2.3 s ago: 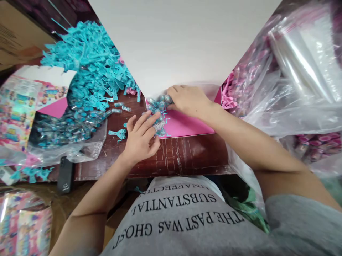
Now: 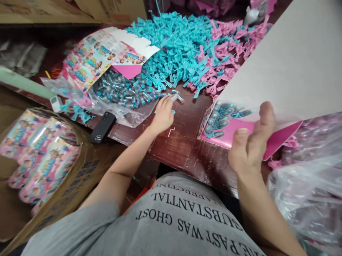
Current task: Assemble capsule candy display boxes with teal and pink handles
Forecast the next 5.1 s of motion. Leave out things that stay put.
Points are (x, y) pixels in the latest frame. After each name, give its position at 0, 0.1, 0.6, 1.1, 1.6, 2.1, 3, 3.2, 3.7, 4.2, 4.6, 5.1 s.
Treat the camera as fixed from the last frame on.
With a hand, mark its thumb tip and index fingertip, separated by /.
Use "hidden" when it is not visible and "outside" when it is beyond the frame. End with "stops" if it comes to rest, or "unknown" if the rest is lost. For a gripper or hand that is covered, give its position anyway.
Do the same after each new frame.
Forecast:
teal plastic handles: (167, 118) (166, 118) (137, 136) (134, 139) (131, 137) (132, 140) (171, 148) (178, 150) (203, 152) (269, 126) (234, 121) (240, 117)
clear candy capsule with teal cap: hidden hidden (161, 108) (143, 137) (134, 127) (136, 130) (180, 141) (188, 146) (211, 144) (280, 126) (238, 117) (244, 115)
clear candy capsule with teal cap: hidden hidden hidden hidden hidden (147, 138) (182, 152) (186, 154) (215, 163) (282, 134) hidden hidden
left hand: (176, 112)/(179, 99) (164, 117)/(169, 105) (138, 137)/(140, 136) (137, 140)/(141, 141) (132, 134)/(135, 137) (138, 141)/(137, 143) (176, 152)/(174, 150) (181, 154)/(175, 156) (209, 163)/(210, 147) (250, 117)/(238, 116) (238, 114)/(238, 113) (239, 113)/(239, 112)
right hand: (234, 133)/(267, 103) (201, 128)/(211, 100) (159, 110)/(159, 107) (140, 140)/(140, 138) (137, 106)/(134, 104) (146, 141)/(145, 137) (182, 156)/(177, 148) (188, 159)/(183, 151) (229, 166)/(226, 136) (264, 130)/(264, 124) (240, 120)/(241, 119) (239, 120)/(243, 118)

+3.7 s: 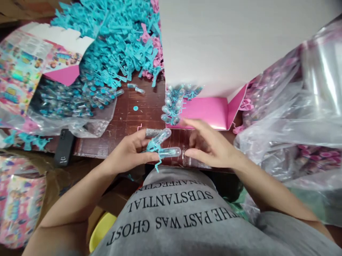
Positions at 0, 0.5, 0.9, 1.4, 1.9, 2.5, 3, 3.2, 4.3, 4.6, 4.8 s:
teal plastic handles: (154, 146) (206, 102) (183, 104) (190, 98) (189, 99) hidden hidden hidden hidden hidden hidden
clear candy capsule with teal cap: (165, 134) (224, 97) (192, 97) (197, 93) (194, 94) hidden hidden hidden hidden hidden hidden
clear candy capsule with teal cap: (171, 152) (227, 104) hidden hidden hidden hidden hidden hidden hidden hidden hidden
clear candy capsule with teal cap: hidden hidden hidden hidden hidden hidden hidden hidden (129, 144) (131, 143) (134, 137)
left hand: (164, 155)/(166, 137) (193, 96)/(186, 97) (188, 94)/(191, 93) (189, 93)/(191, 91) (188, 91)/(190, 90) (120, 80)/(122, 77) (106, 80)/(111, 77) (110, 77)/(113, 71) (122, 151)/(128, 150) (127, 147)/(133, 142) (125, 144)/(132, 145)
right hand: (181, 152)/(173, 123) (211, 105)/(212, 98) (193, 100)/(196, 98) (193, 99)/(198, 96) (193, 102)/(199, 96) (177, 108)/(179, 93) (131, 90)/(127, 82) (129, 92)/(127, 87) (129, 147)/(126, 143) (128, 142)/(136, 146) (132, 137)/(143, 145)

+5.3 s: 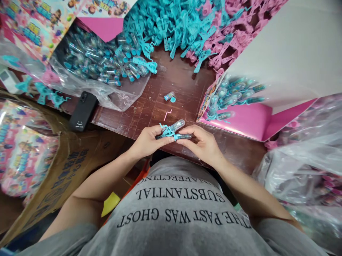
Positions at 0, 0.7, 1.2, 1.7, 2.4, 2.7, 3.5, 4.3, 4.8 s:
teal plastic handles: (167, 132) (184, 135) (263, 112) (239, 109) hidden hidden hidden hidden hidden
clear candy capsule with teal cap: (178, 124) (199, 132) (294, 114) (249, 106) hidden hidden hidden hidden hidden
clear candy capsule with teal cap: (184, 137) (198, 141) (294, 122) hidden hidden hidden hidden hidden hidden
clear candy capsule with teal cap: (169, 96) (169, 96) (169, 96) (169, 96) (169, 96) (169, 96) hidden (171, 128) (193, 131)
teal plastic handles: hidden hidden hidden hidden hidden hidden (120, 93) (160, 128) (191, 138)
clear candy capsule with teal cap: hidden hidden hidden hidden hidden hidden hidden (188, 128) (221, 140)
left hand: (175, 139)/(174, 136) (189, 142)/(192, 136) (256, 109)/(252, 100) (258, 97)/(252, 97) (183, 39)/(174, 35) (179, 48)/(178, 32) (117, 87)/(116, 100) (161, 131)/(165, 127) (192, 138)/(193, 139)
right hand: (177, 141)/(178, 135) (202, 143)/(197, 147) (274, 118)/(271, 109) (249, 110)/(247, 109) (246, 109)/(248, 102) (177, 112)/(167, 102) (147, 75)/(142, 70) (173, 128)/(176, 131) (214, 144)/(215, 135)

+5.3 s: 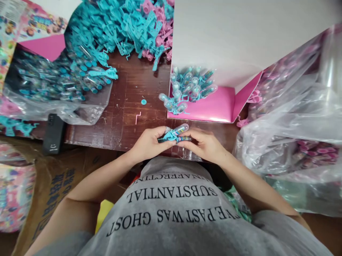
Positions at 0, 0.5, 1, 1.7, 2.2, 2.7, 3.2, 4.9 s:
clear candy capsule with teal cap: (182, 129) (190, 135) (222, 125) (193, 103) hidden hidden hidden hidden
teal plastic handles: (170, 136) (178, 139) (202, 135) (194, 107) hidden hidden hidden hidden
clear candy capsule with teal cap: (184, 139) (191, 141) (234, 139) hidden hidden hidden hidden hidden
left hand: (175, 142)/(170, 141) (182, 142)/(181, 140) (189, 127)/(186, 109) (186, 106)/(183, 108) (175, 92)/(178, 94) unknown
right hand: (178, 145)/(177, 138) (196, 138)/(197, 148) (218, 144)/(211, 132) (192, 106)/(199, 105) (197, 100)/(205, 101) (199, 96)/(188, 99) (201, 101)/(204, 96) (197, 98)/(208, 66)

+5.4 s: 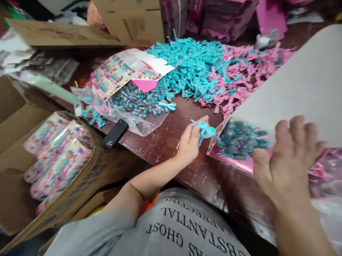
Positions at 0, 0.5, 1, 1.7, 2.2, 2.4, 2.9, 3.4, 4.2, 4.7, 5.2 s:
teal plastic handles: (204, 130) (139, 147) (142, 146) (138, 140) (147, 143) (164, 150) (190, 163) (212, 177) (249, 164) (238, 163) hidden
clear candy capsule with teal cap: hidden hidden (148, 142) (143, 133) (151, 135) (169, 142) (201, 158) (225, 175) (262, 165) (245, 163) hidden
clear candy capsule with teal cap: hidden hidden hidden hidden (160, 139) (173, 152) (203, 173) (231, 192) (271, 174) hidden hidden
left hand: (199, 126)/(206, 122) (140, 145)/(140, 149) (143, 146)/(145, 149) (137, 140)/(137, 146) (151, 146)/(151, 147) (168, 154)/(166, 154) (196, 171)/(191, 169) (219, 190)/(214, 183) (240, 148)/(230, 127) (233, 143)/(228, 128) (226, 140)/(225, 126)
right hand: (246, 149)/(271, 120) (156, 110)/(157, 105) (147, 145)/(145, 143) (143, 122)/(149, 126) (160, 139)/(158, 133) (176, 156)/(172, 150) (207, 180)/(202, 171) (246, 200)/(228, 184) (261, 171)/(256, 165) (250, 166)/(248, 163) (245, 159)/(243, 158)

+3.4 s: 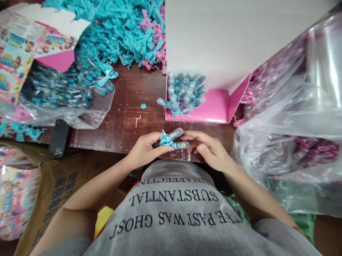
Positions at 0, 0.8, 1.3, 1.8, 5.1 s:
teal plastic handles: (166, 140) (195, 115) (186, 118) hidden hidden
clear candy capsule with teal cap: (176, 133) (204, 111) (192, 115) hidden hidden
clear candy capsule with teal cap: (182, 146) (212, 115) hidden hidden hidden
left hand: (173, 148)/(170, 144) (175, 101)/(165, 83) (171, 100)/(167, 85) (164, 99)/(163, 84) (149, 124)/(149, 115)
right hand: (190, 147)/(180, 140) (203, 117)/(201, 113) (195, 116)/(195, 114) (190, 111)/(191, 111) (285, 136)/(282, 129)

